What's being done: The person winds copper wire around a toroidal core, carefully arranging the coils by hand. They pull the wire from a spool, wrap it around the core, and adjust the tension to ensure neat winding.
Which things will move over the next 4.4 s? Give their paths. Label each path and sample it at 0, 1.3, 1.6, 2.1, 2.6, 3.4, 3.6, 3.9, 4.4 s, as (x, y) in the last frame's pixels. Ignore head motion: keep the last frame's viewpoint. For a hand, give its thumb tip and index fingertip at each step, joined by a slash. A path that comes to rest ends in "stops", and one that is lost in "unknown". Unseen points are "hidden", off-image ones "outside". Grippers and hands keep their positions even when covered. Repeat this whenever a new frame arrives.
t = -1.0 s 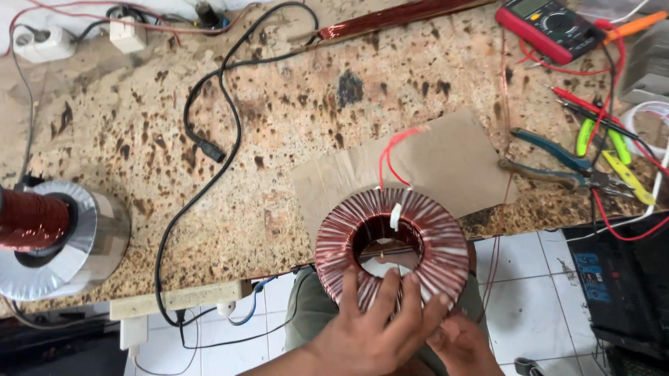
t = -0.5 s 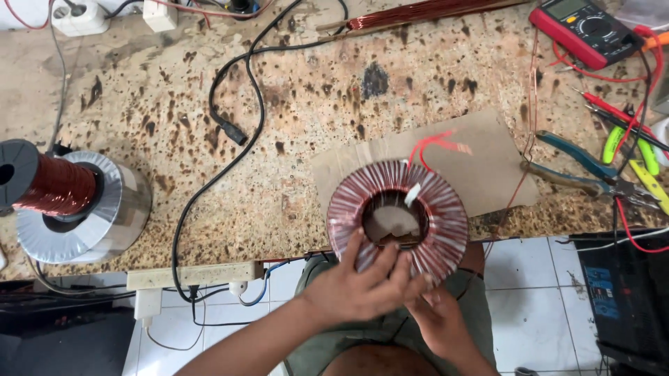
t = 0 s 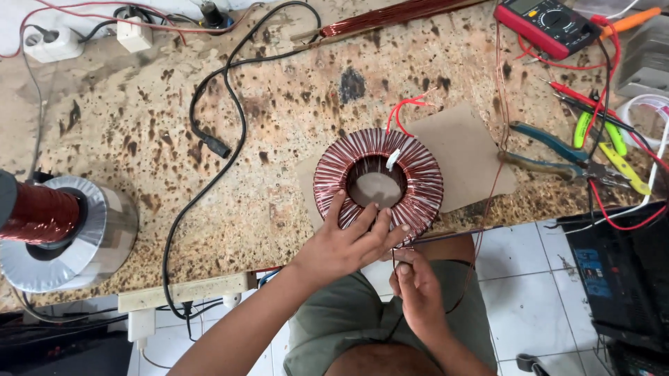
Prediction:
black power cord with connector: (215, 145) (215, 145) (215, 145) (215, 145) (215, 145) (215, 145) (220, 145) (205, 107) (207, 67)
left hand: (392, 244)/(405, 226) (392, 249)/(383, 279) (395, 258)/(391, 283) (395, 252)/(386, 273) (374, 308)/(365, 273) (182, 150)/(173, 150) (223, 157)/(228, 139) (210, 113)/(205, 99) (245, 74)/(229, 75)
right hand: (406, 267)/(396, 256) (429, 300)/(421, 283) (469, 185)/(463, 172) (392, 125)/(386, 124) (380, 143)/(380, 127) (376, 135)/(379, 133) (376, 137)/(374, 138) (374, 139)/(374, 144) (367, 149)/(368, 137)

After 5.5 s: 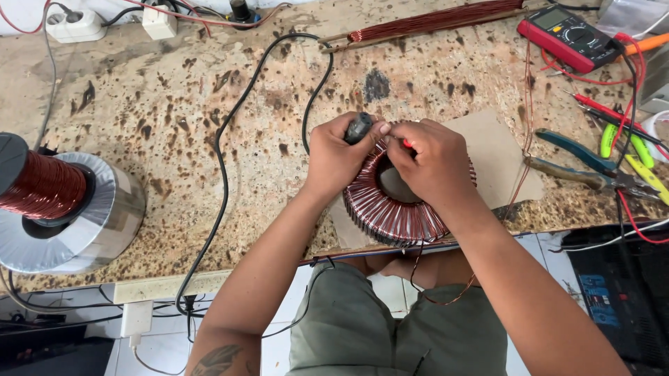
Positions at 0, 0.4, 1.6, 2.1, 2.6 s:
black power cord with connector: (358, 128) (311, 103) (358, 138) (356, 146) (356, 147)
left hand: (386, 125)/(378, 124) (333, 90)/(347, 97) (367, 152)/(366, 140) (362, 155)/(367, 147) (357, 158)/(353, 158)

